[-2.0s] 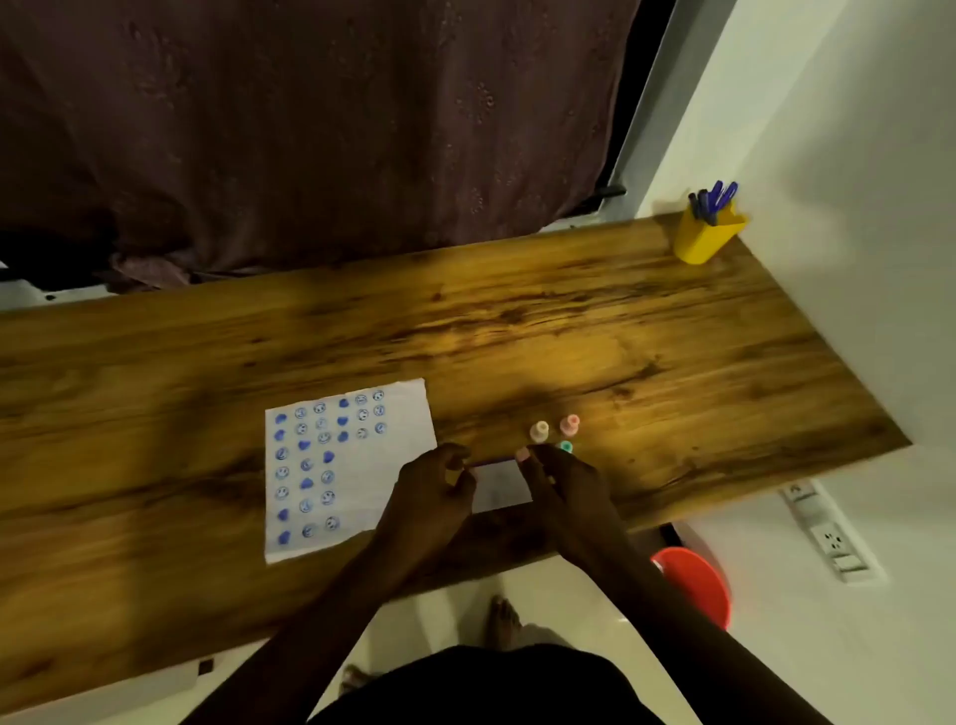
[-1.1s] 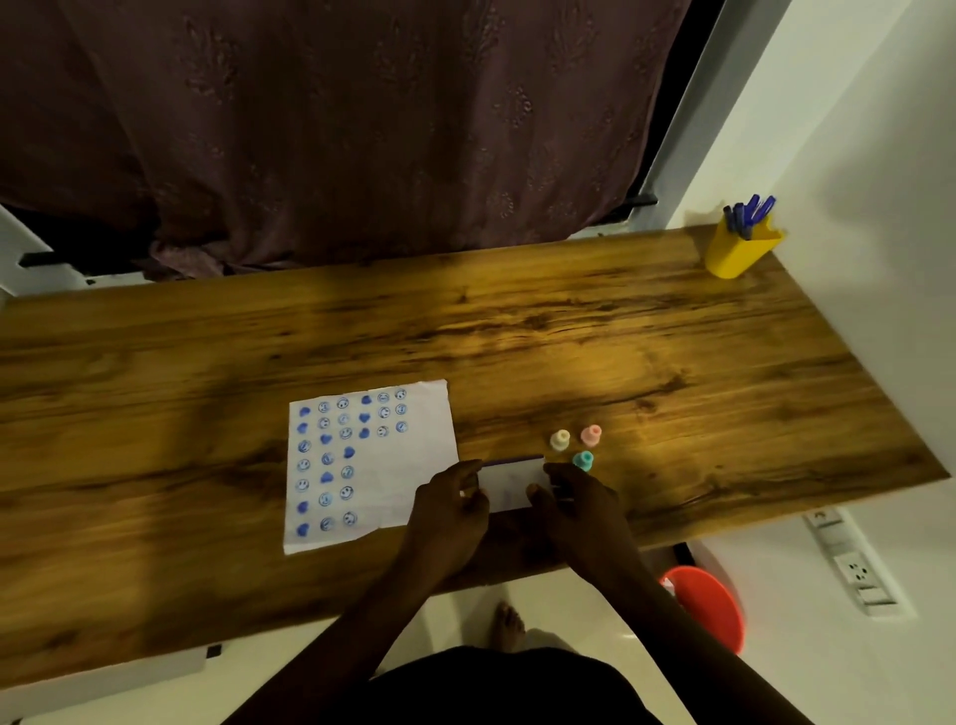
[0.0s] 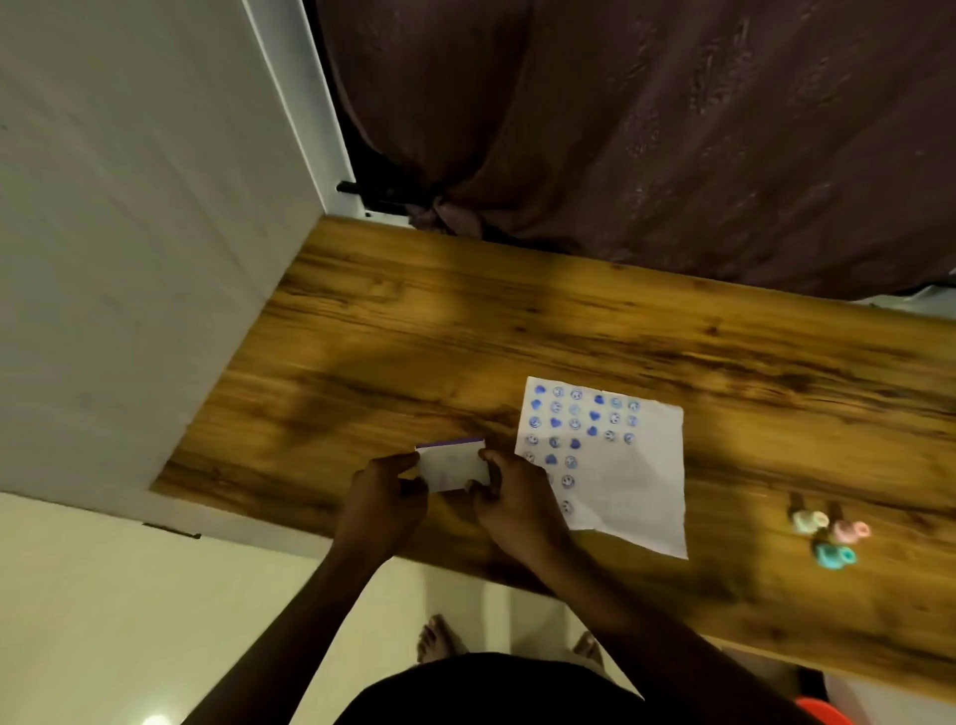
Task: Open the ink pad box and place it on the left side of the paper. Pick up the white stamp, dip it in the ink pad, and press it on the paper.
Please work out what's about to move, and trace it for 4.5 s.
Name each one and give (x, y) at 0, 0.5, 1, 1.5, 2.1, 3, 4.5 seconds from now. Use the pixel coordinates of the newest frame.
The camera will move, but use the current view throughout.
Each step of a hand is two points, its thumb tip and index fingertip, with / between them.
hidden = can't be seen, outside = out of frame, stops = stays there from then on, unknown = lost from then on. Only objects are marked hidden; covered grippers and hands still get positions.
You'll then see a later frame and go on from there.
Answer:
ink pad box with white lid: (453, 465) (446, 469) (455, 468) (445, 466) (441, 457) (446, 466) (438, 449)
white stamp: (808, 522) (808, 522) (808, 522) (808, 522) (808, 522) (808, 522) (798, 489)
left hand: (414, 482)/(416, 455) (423, 489)/(411, 456) (443, 490)/(452, 451) (431, 438)/(453, 431) (432, 416)/(439, 404) (465, 413)/(469, 396) (766, 505)/(768, 468)
right hand: (467, 479)/(479, 446) (462, 488)/(475, 443) (470, 490)/(484, 438) (479, 465)/(491, 427) (487, 465)/(493, 459) (500, 461)/(506, 446) (812, 487)/(813, 492)

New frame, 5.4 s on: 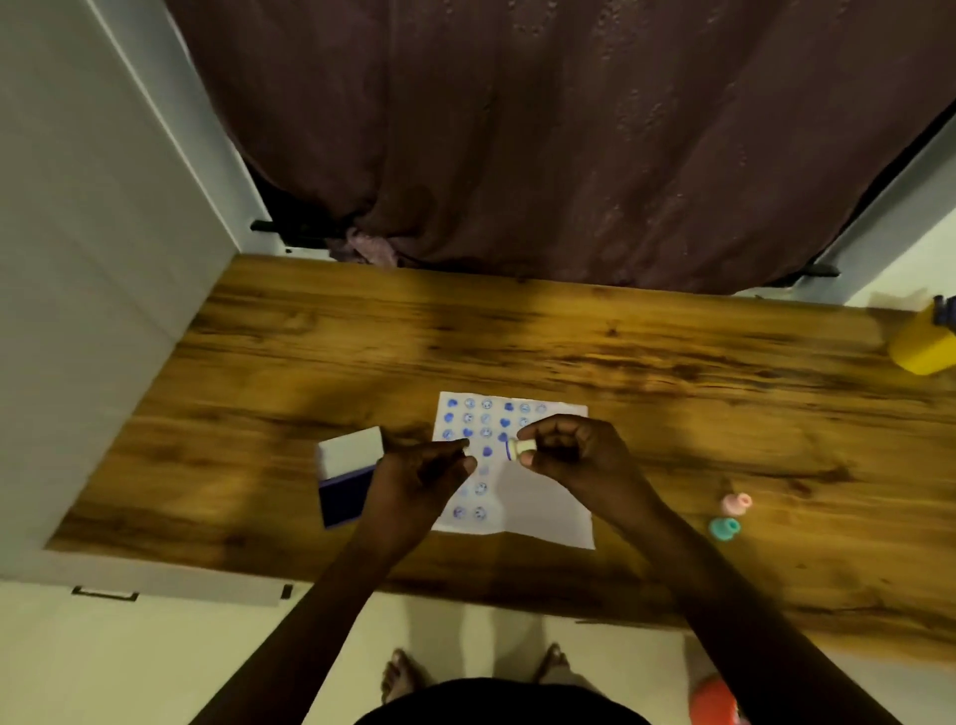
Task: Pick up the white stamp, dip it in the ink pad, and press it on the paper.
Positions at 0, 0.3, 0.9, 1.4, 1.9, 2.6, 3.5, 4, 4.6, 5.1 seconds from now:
white stamp: (521, 448) (420, 461) (333, 499) (334, 507) (329, 505) (508, 449) (504, 450) (533, 429) (580, 493) (630, 520)
small white stamp cap: (466, 447) (348, 457) (282, 475) (280, 481) (296, 476) (366, 468) (386, 465) (431, 470) (558, 489) (618, 517)
left hand: (473, 462)/(472, 440) (352, 468)/(354, 455) (286, 484)/(286, 468) (284, 490)/(286, 471) (306, 487)/(311, 471) (365, 477)/(366, 464) (388, 477)/(379, 458) (434, 482)/(435, 463) (553, 504)/(569, 469) (629, 529)/(628, 498)
right hand: (520, 460)/(519, 438) (416, 467)/(414, 441) (328, 497)/(328, 484) (335, 508)/(337, 481) (344, 497)/(335, 492) (502, 454)/(508, 441) (498, 457)/(501, 436) (525, 428)/(532, 433) (580, 503)/(575, 481) (636, 518)/(628, 530)

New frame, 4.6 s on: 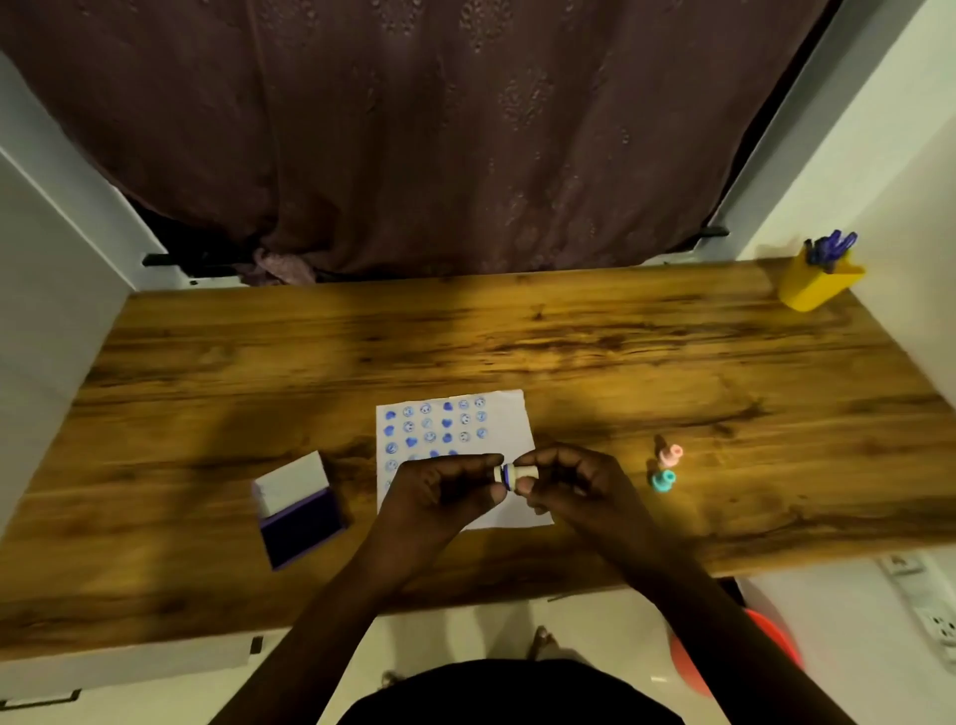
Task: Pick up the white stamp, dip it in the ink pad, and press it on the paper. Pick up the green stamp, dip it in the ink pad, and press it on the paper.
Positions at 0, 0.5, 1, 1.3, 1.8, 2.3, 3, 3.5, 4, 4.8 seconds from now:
white stamp: (521, 475) (571, 491) (627, 505) stops
green stamp: (663, 480) (663, 480) (663, 480) (663, 480) (664, 476) (638, 458) (510, 458) (383, 490) (324, 514) (323, 521)
small white stamp cap: (499, 475) (560, 490) hidden hidden hidden hidden hidden hidden hidden hidden
small green stamp cap: hidden hidden hidden hidden hidden hidden (482, 461) (311, 487) (245, 522) (271, 504)
left hand: (498, 491)/(505, 454) (571, 499)/(565, 470) (589, 508)/(584, 475) (579, 504)/(582, 483) (579, 501)/(579, 479) (574, 486)/(583, 462) (480, 473)/(488, 450) (314, 499)/(318, 487) (239, 535)/(244, 517) (271, 515)/(274, 498)
right hand: (522, 485)/(514, 464) (576, 488)/(571, 501) (625, 502)/(630, 506) (627, 506)/(626, 492) (659, 476)/(662, 459) (639, 455)/(646, 455) (514, 469)/(505, 444) (372, 499)/(373, 486) (315, 520)/(306, 493) (330, 518)/(328, 511)

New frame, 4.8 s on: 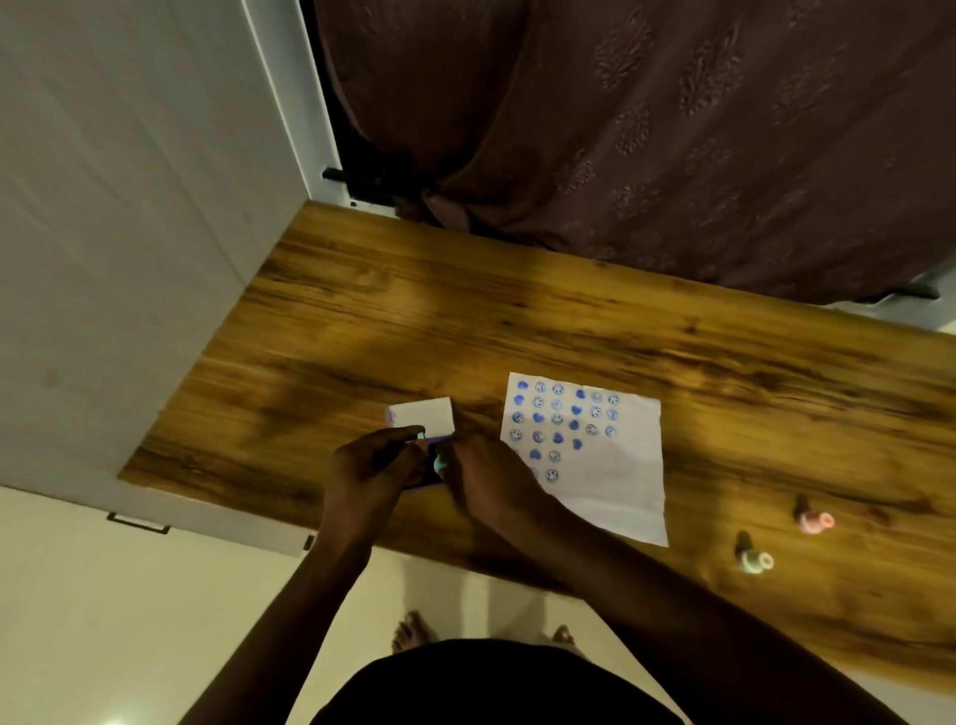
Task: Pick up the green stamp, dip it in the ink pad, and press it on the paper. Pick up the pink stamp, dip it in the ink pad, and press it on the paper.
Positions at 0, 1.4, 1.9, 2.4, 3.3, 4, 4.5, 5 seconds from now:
green stamp: (441, 465) (602, 442) (605, 441) (643, 487) (713, 534) (807, 567) (794, 570) (792, 573)
small green stamp cap: (420, 437) (497, 443) (522, 461) (608, 480) (699, 530) hidden hidden hidden
left hand: (419, 448)/(422, 432) (497, 454)/(503, 432) (525, 471)/(529, 452) (602, 500)/(605, 468) (692, 544)/(710, 507) (733, 550)/(738, 521) (732, 548)/(756, 525) (735, 543)/(758, 520)
right hand: (457, 466)/(454, 458) (594, 444)/(597, 434) (601, 440)/(606, 432) (637, 494)/(635, 475) (734, 521)/(710, 554) (802, 577)/(802, 560) (788, 576)/(790, 550) (808, 514)/(825, 509)

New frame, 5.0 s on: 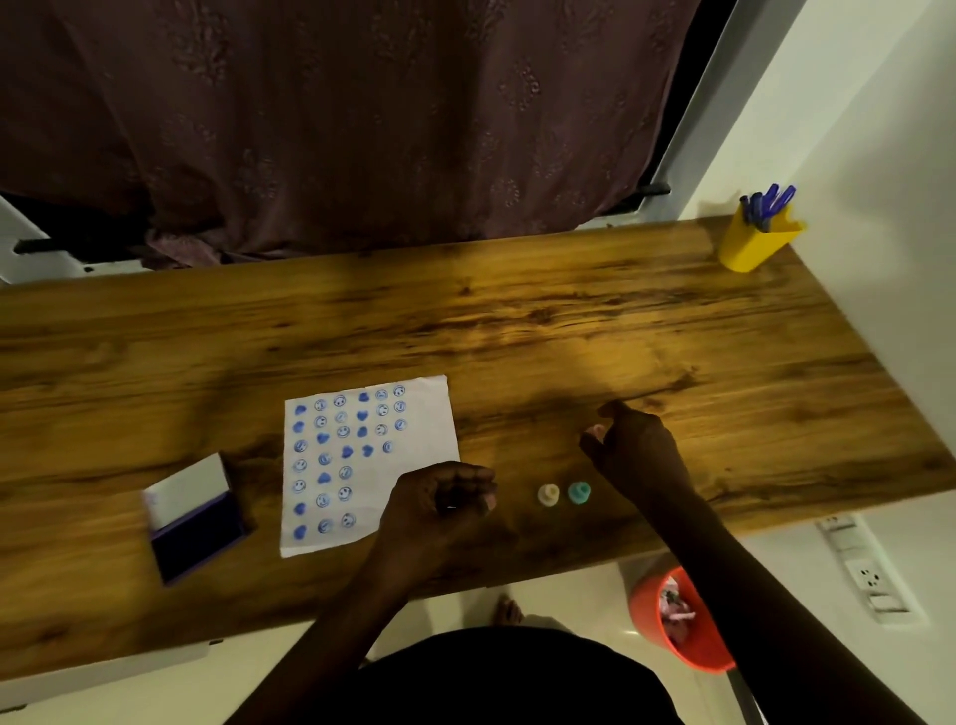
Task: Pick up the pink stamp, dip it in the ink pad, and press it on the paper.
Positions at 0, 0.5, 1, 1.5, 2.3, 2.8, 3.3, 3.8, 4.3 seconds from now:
pink stamp: (597, 432) (496, 437) (366, 489) (254, 506) (165, 554) (171, 555) (165, 526) (404, 434) (405, 437)
small pink stamp cap: hidden hidden (359, 488) (211, 534) (38, 623) (47, 599) (131, 561) (248, 521) (270, 508)
left hand: (495, 496)/(499, 469) (464, 481)/(461, 450) (359, 506)/(354, 477) (217, 545)/(211, 527) (34, 642)/(42, 625) (45, 614)/(56, 598) (129, 575)/(137, 555) (252, 533)/(245, 521) (273, 520)/(272, 507)
right hand: (584, 432)/(600, 420) (489, 430)/(499, 440) (368, 478)/(367, 476) (249, 511)/(245, 495) (150, 558)/(168, 538) (177, 560)/(172, 542) (153, 535)/(162, 514) (399, 434)/(412, 433) (394, 440)/(407, 428)

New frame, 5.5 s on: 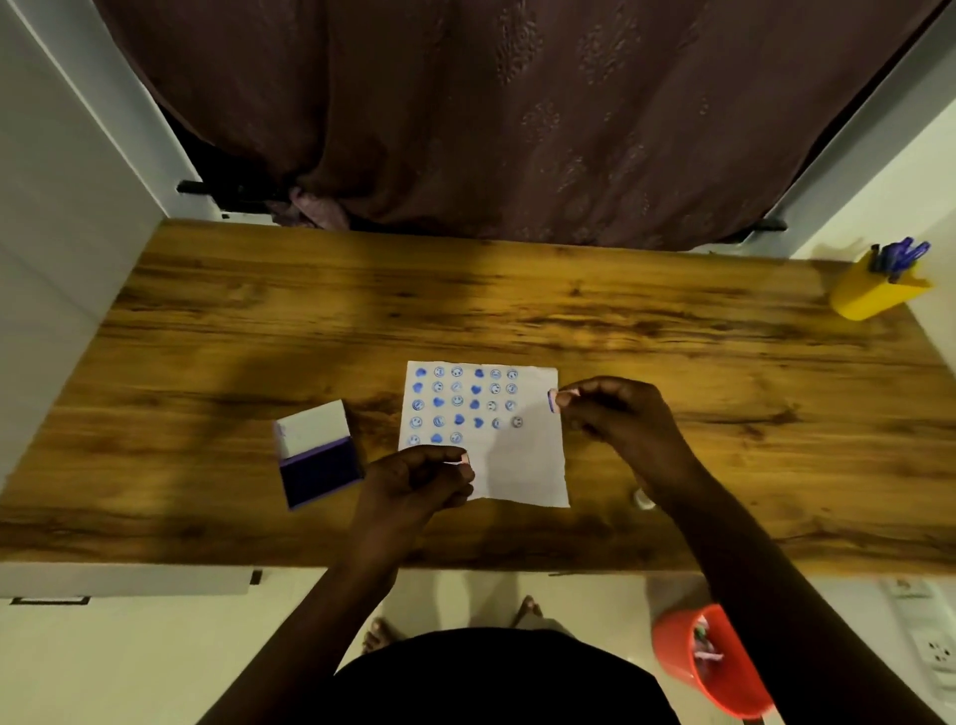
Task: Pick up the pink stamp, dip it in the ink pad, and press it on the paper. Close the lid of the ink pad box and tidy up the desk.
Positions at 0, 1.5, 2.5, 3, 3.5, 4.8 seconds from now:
pink stamp: (562, 399) (626, 533) (679, 522) (670, 525) (659, 528) hidden
small pink stamp cap: (463, 459) (612, 531) hidden hidden hidden hidden
left hand: (466, 473)/(462, 456) (609, 543)/(608, 510) (600, 509)/(597, 487) (497, 467)/(499, 447) (329, 461)/(335, 449) (262, 463)/(280, 446)
right hand: (558, 400)/(558, 395) (636, 527)/(625, 535) (681, 508)/(683, 508) (564, 445)/(563, 449) (405, 427)/(403, 426) (346, 421)/(338, 415)

